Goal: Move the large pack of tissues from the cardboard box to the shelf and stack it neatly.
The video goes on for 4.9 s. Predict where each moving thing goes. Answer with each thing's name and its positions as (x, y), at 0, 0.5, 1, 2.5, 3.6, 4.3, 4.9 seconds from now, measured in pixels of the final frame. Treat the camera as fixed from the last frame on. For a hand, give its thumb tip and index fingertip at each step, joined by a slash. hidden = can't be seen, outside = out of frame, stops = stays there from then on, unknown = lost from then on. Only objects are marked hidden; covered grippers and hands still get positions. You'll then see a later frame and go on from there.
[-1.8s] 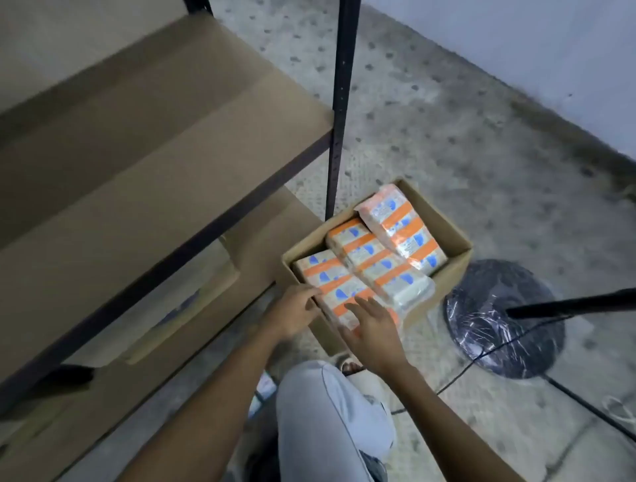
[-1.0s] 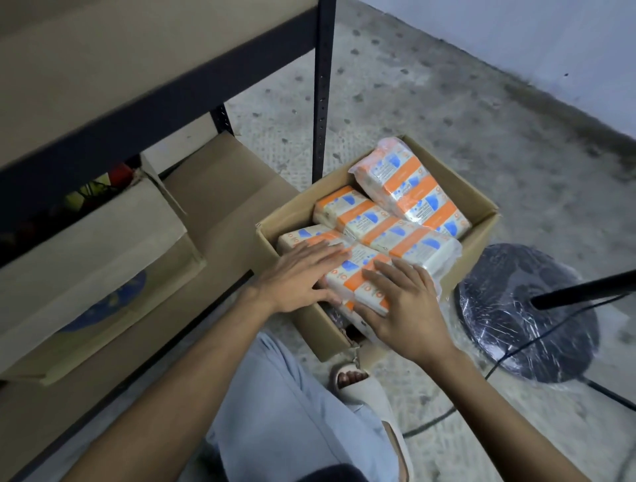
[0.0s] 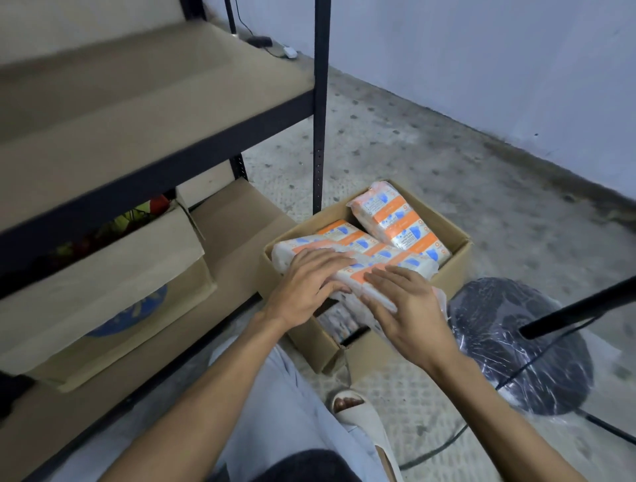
large orange-ended tissue pack: (350, 273) (315, 217) (220, 94) (132, 73) (203, 32) (199, 22) (201, 22)
left hand: (348, 278)/(352, 260) (306, 220)/(313, 188) (207, 100)/(217, 64) (121, 135)/(106, 125) (177, 93)/(164, 85) (177, 92)/(164, 81) (177, 92)/(164, 80)
right hand: (366, 296)/(367, 277) (342, 248)/(339, 216) (243, 122)/(240, 92) (151, 125)/(151, 68) (215, 62)/(222, 20) (209, 49)/(214, 8) (207, 53)/(214, 9)

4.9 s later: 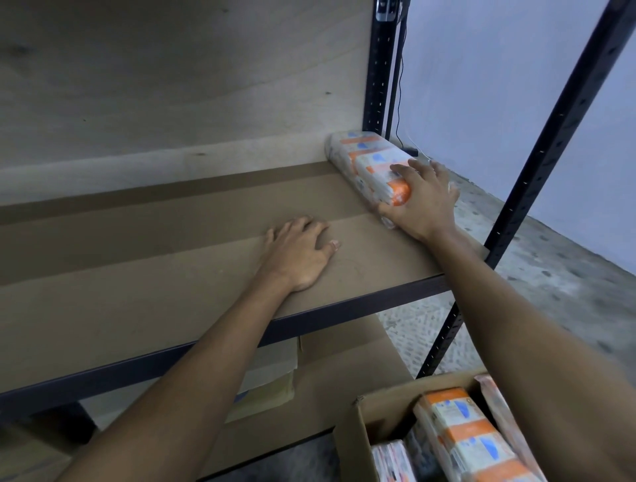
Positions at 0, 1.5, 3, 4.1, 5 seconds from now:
large orange-ended tissue pack: (376, 170) (353, 186) stops
large white tissue pack with orange stripes: (469, 440) (483, 476) (476, 455) (493, 304) (334, 218)
left hand: (337, 236)/(328, 217) (472, 455)/(480, 413) (494, 478)/(495, 454) (497, 396)/(513, 349) (279, 257)/(256, 212)
right hand: (375, 203)/(394, 167) outside/(512, 448) outside outside/(625, 469) (301, 261)/(308, 231)

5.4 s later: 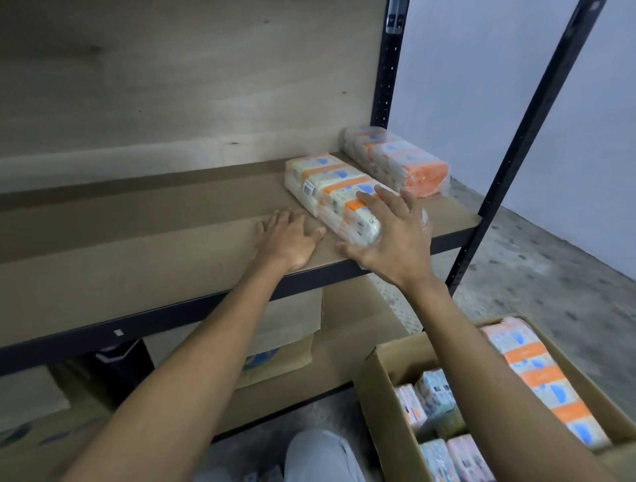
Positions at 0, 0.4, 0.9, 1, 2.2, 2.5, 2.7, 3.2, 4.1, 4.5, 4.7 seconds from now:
large white tissue pack with orange stripes: (346, 197) (338, 195) (338, 192) (340, 189) (393, 134) (389, 132) (385, 131) (383, 130) (391, 130) (396, 132) (396, 132)
left hand: (322, 225)/(303, 211) (321, 225)/(304, 210) (322, 225)/(305, 212) (322, 225)/(304, 211) (347, 209)/(337, 194) (347, 208)/(338, 194) (347, 209)/(338, 194) (348, 208)/(338, 194) (348, 208)/(337, 196) (375, 231)/(369, 214) (425, 265)/(426, 239)
right hand: (339, 243)/(362, 196) (334, 240)/(352, 193) (344, 222)/(356, 189) (346, 217)/(359, 186) (405, 153)/(420, 128) (396, 154)/(411, 125) (392, 152)/(407, 124) (390, 152)/(405, 124) (413, 168)/(423, 129) (421, 226)/(424, 197) (443, 274)/(446, 252)

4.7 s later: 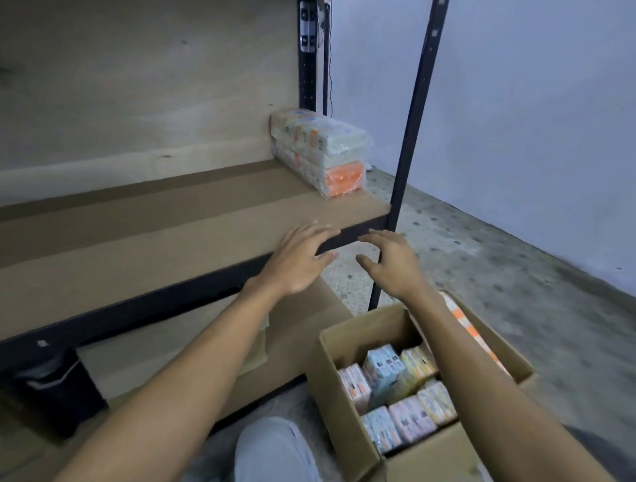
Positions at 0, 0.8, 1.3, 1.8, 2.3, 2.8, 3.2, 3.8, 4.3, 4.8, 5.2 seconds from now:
large loosely wrapped orange-striped tissue pack: (472, 333) (472, 333) (467, 325) (468, 325) (469, 315) (465, 295) (404, 255) (307, 214) (265, 191) (251, 189) (255, 187)
left hand: (337, 248)/(339, 227) (438, 341)/(445, 322) (448, 346)/(459, 329) (451, 334)/(459, 327) (454, 321)/(459, 312) (433, 294)/(442, 278) (377, 253)/(387, 231) (274, 216)/(286, 193) (238, 221)/(227, 202) (240, 222)/(234, 209) (240, 222)/(234, 210)
right hand: (357, 255)/(360, 237) (448, 363)/(460, 347) (442, 363)/(469, 331) (453, 362)/(472, 330) (462, 343)/(473, 320) (450, 323)/(462, 289) (394, 285)/(408, 243) (292, 232)/(296, 195) (259, 209)/(266, 177) (264, 225)/(279, 185) (264, 225)/(272, 192)

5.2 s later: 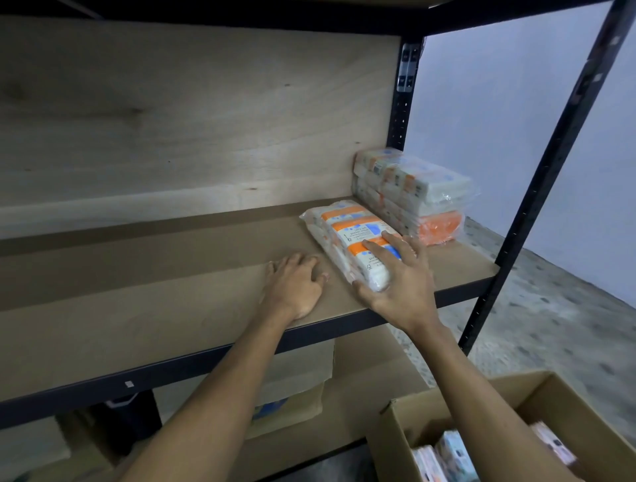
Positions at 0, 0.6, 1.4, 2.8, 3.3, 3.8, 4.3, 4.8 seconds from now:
large loosely wrapped orange-striped tissue pack: (358, 242) (357, 242) (412, 161) (401, 151) (402, 151) (404, 151) (408, 150) (412, 153)
left hand: (324, 270)/(318, 254) (326, 269)/(319, 255) (346, 261)/(338, 246) (350, 252)/(344, 239) (350, 252)/(344, 239) (350, 253)/(343, 239) (350, 255)/(344, 247) (403, 293)/(404, 279)
right hand: (356, 280)/(366, 243) (357, 267)/(370, 242) (424, 187)/(442, 158) (409, 160)/(417, 140) (406, 161)/(416, 140) (410, 158)/(424, 134) (429, 167)/(433, 142) (460, 246)/(457, 229)

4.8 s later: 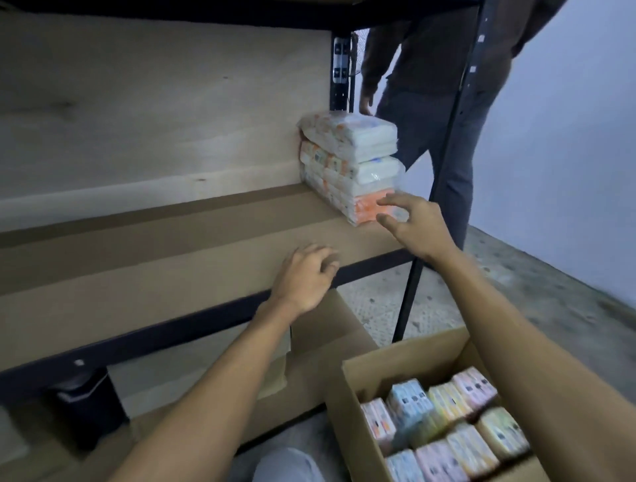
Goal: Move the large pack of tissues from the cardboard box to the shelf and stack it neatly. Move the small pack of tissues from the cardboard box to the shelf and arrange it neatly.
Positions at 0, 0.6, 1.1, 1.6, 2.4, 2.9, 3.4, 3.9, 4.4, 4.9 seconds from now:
small pink tissue pack: (378, 421) (378, 421) (380, 415) (382, 408) (389, 398) (399, 385) (375, 362) (291, 298) (202, 270) (182, 256)
small blue tissue pack: (409, 408) (409, 408) (400, 403) (394, 409) (408, 404) (425, 368) (442, 324) (419, 236) (329, 227) (300, 231)
left hand: (335, 260)/(338, 249) (403, 390)/(395, 373) (398, 399)/(376, 389) (395, 411)/(374, 395) (400, 407)/(391, 393) (403, 388)/(395, 359) (368, 359)/(359, 320) (282, 290)/(257, 247) (193, 274)/(163, 239) (169, 286)/(150, 255)
right hand: (379, 215)/(377, 202) (417, 367)/(417, 354) (398, 397)/(397, 378) (394, 406)/(397, 381) (413, 397)/(418, 371) (437, 372)/(445, 343) (458, 344)/(477, 308) (441, 259)/(475, 211) (334, 243)/(357, 205) (306, 255)/(325, 223)

